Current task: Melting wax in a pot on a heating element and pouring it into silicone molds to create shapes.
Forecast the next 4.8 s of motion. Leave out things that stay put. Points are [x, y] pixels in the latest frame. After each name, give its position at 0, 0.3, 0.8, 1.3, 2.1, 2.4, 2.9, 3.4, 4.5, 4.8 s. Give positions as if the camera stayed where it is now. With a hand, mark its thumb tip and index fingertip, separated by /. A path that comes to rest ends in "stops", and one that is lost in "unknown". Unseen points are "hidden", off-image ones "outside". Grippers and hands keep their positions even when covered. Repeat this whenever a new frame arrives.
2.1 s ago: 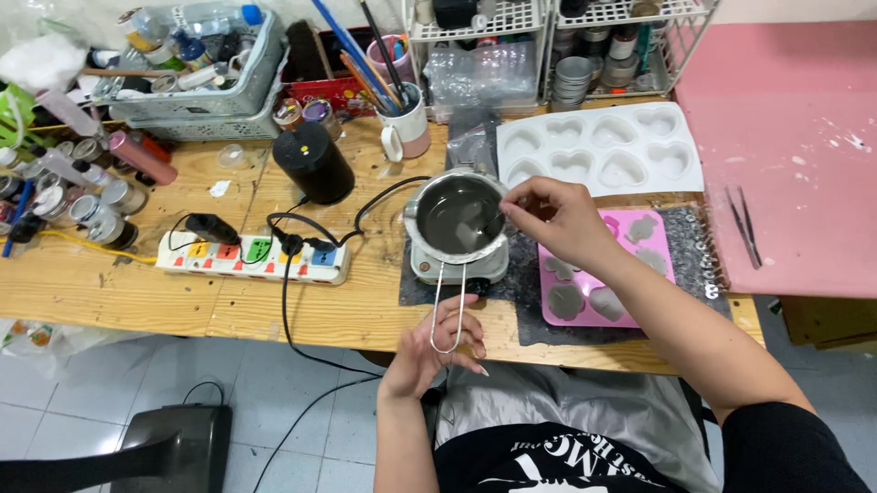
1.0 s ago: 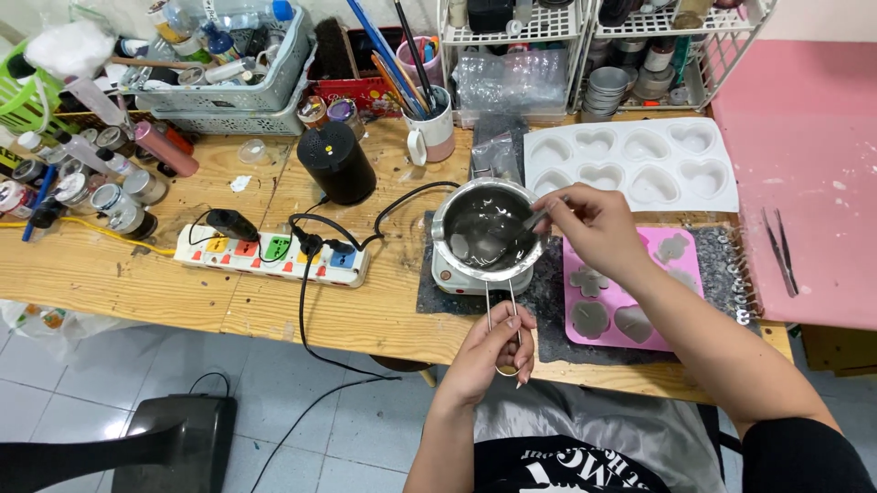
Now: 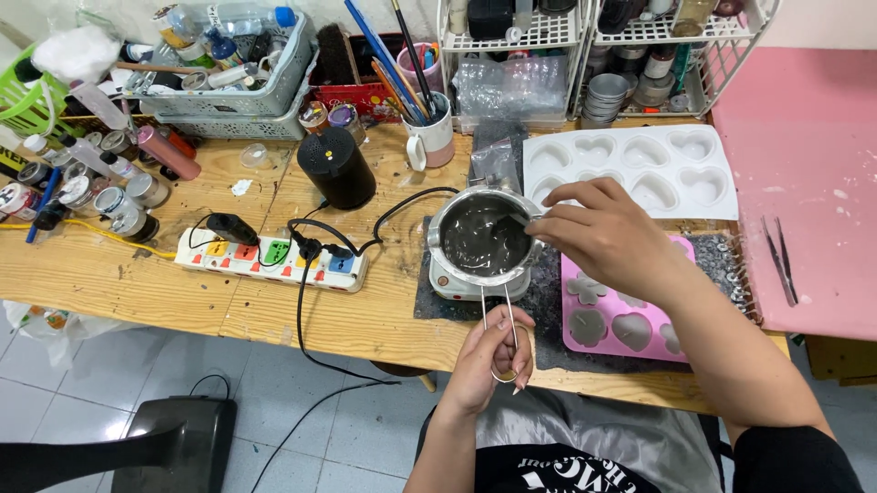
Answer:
metal spoon: [518, 222] [499, 242] [511, 236] [503, 236] [516, 230] [531, 235] [525, 227] [517, 217] [518, 211] [527, 235]
left hand: [505, 317]/[529, 327] [504, 316]/[529, 322] [504, 315]/[529, 321] [506, 319]/[528, 323] [503, 319]/[528, 323] [505, 319]/[528, 324] [510, 321]/[533, 326] [510, 321]/[533, 327] [529, 332]/[542, 329] [531, 331]/[544, 329]
right hand: [546, 243]/[532, 228] [532, 250]/[515, 239] [535, 247]/[519, 234] [530, 248]/[518, 235] [538, 238]/[529, 227] [541, 229]/[536, 224] [555, 202]/[541, 205] [544, 236]/[534, 221] [551, 235]/[536, 222] [553, 238]/[544, 235]

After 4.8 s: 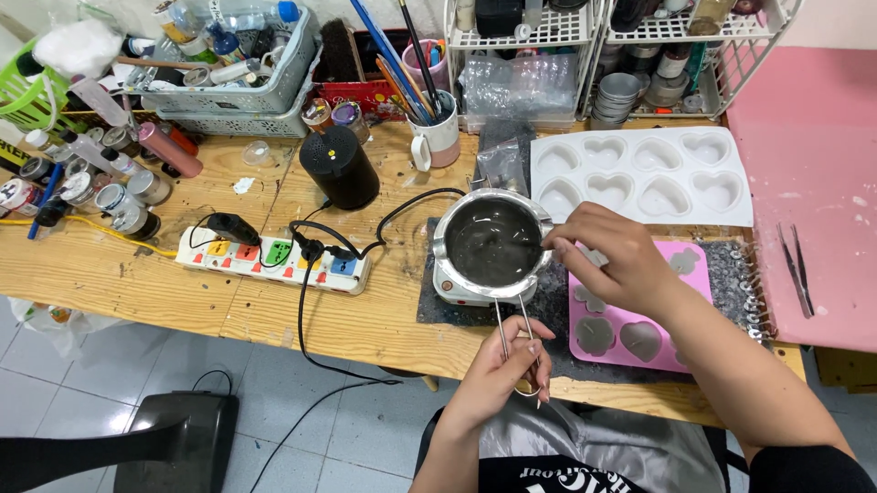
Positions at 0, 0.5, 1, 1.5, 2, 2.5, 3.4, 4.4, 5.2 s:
metal spoon: [532, 244] [524, 239] [523, 226] [516, 247] [518, 235] [523, 216] [524, 240] [519, 257] [533, 236]
left hand: [533, 341]/[547, 338] [537, 344]/[548, 339] [535, 343]/[547, 339] [536, 343]/[546, 337] [532, 341]/[546, 337] [532, 339]/[545, 336] [516, 333]/[536, 333] [446, 329]/[469, 315] [434, 329]/[420, 303]
right hand: [559, 247]/[549, 244] [576, 208]/[560, 209] [575, 216]/[564, 214] [553, 243]/[541, 240] [574, 209]/[560, 208] [565, 222]/[554, 215] [552, 253]/[545, 240] [548, 272]/[538, 259] [563, 248]/[553, 234]

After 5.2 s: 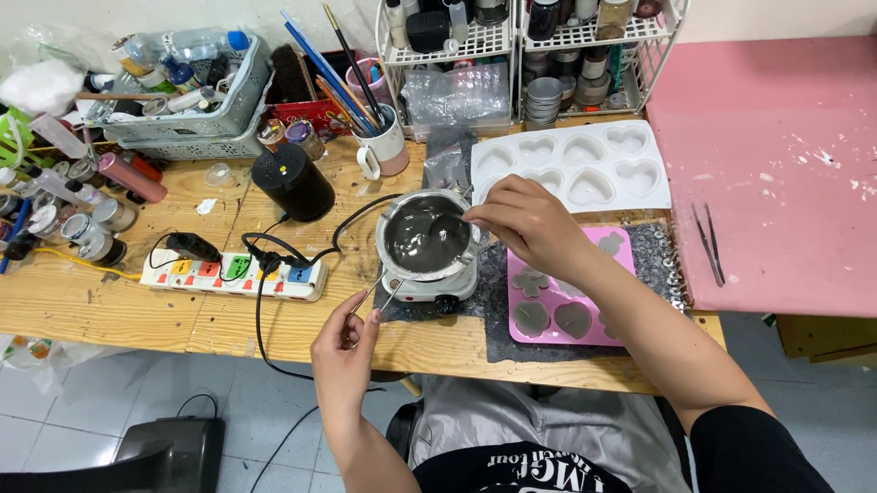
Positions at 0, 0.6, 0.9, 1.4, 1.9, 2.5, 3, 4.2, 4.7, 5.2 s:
metal spoon: [452, 220] [453, 213] [452, 233] [472, 226] [459, 221] [470, 216] stops
gray flower-shaped wax piece: hidden hidden hidden hidden hidden [529, 238] [529, 238] [539, 217] [574, 201] [590, 212]
left hand: [378, 316]/[366, 294] [381, 314]/[366, 296] [383, 316]/[368, 298] [385, 318]/[370, 300] [387, 318]/[372, 300] [389, 313]/[370, 301] [387, 315]/[369, 300] [574, 321]/[551, 285] [583, 250]/[535, 217] [581, 220]/[588, 231]
right hand: [480, 229]/[469, 217] [480, 228]/[469, 216] [483, 225]/[472, 218] [488, 214]/[478, 214] [498, 197]/[485, 197] [501, 191]/[491, 172] [582, 217]/[581, 203] [541, 223]/[538, 212] [590, 192]/[579, 191] [606, 204]/[596, 207]

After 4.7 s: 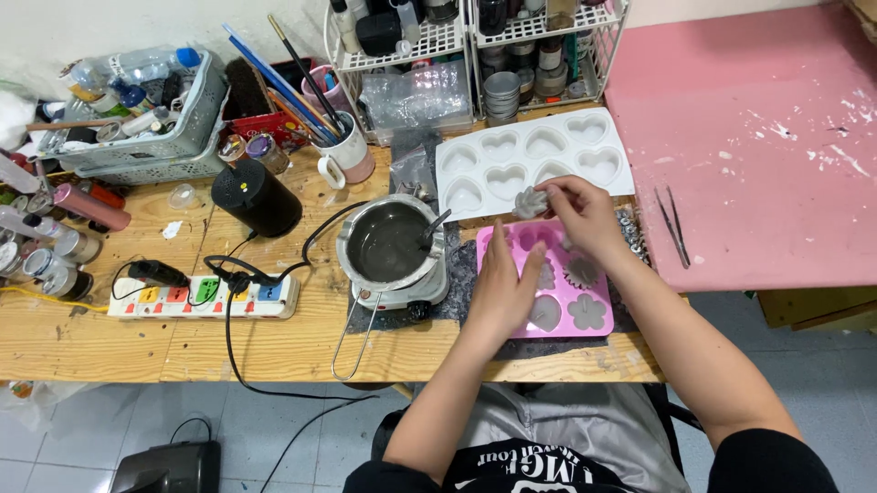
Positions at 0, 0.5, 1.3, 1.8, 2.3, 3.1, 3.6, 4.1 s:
gray flower-shaped wax piece: [530, 203] [544, 214] [539, 223] [523, 208] [534, 234] [547, 258] stops
left hand: [544, 250]/[497, 220] [539, 221]/[549, 231] [533, 229]/[532, 246] [521, 220]/[533, 235] [536, 236]/[531, 236] [543, 263]/[532, 254] [546, 251]/[536, 244] [545, 261]/[536, 246]
right hand: [549, 191]/[539, 190] [564, 203]/[556, 205] [552, 211]/[546, 212] [532, 231]/[529, 216] [545, 228]/[543, 239] [543, 239]/[535, 261] [543, 230]/[530, 261] [542, 229]/[546, 260]

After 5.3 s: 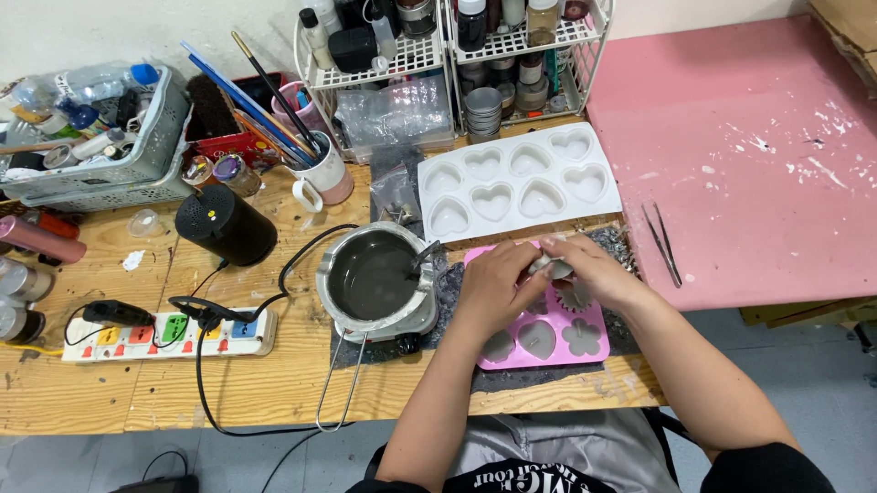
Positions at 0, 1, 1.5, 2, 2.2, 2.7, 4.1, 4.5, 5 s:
gray flower-shaped wax piece: [552, 266] [551, 260] [555, 256] [550, 252] [543, 252] [543, 261] [544, 251] stops
left hand: [548, 272]/[540, 257] [559, 284]/[536, 270] [542, 253]/[546, 267] [537, 246]/[544, 259] [539, 247]/[532, 255] [532, 254]/[533, 271] [532, 237]/[543, 253] stops
right hand: [548, 241]/[542, 271] [558, 222]/[553, 261] [588, 237]/[583, 258] [563, 260]/[571, 263] [552, 249]/[556, 269] [533, 282]/[553, 268] [558, 252]/[554, 269] stops

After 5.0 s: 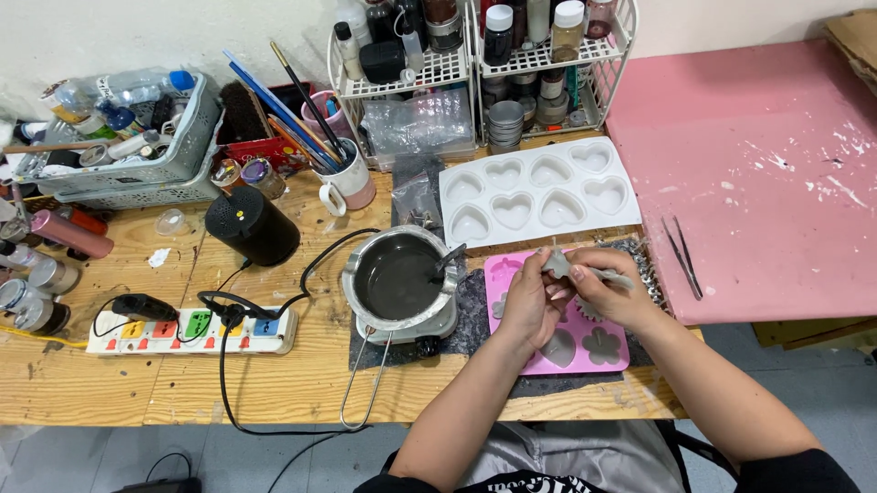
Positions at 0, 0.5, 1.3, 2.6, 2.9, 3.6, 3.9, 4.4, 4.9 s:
gray flower-shaped wax piece: [556, 262] [536, 248] hidden [541, 248] [553, 248] [552, 250] [552, 257] stops
left hand: [543, 248]/[554, 267] [522, 236]/[533, 260] [557, 247]/[562, 256] [525, 236]/[550, 273] [542, 248]/[546, 261] [546, 252]/[544, 256] stops
right hand: [574, 272]/[570, 278] [594, 264]/[567, 274] [421, 277]/[428, 257] [556, 255]/[548, 250] [567, 247]/[563, 246] [568, 241]/[582, 248] [556, 260]/[575, 260] [566, 251]/[575, 259] [568, 247]/[575, 256]

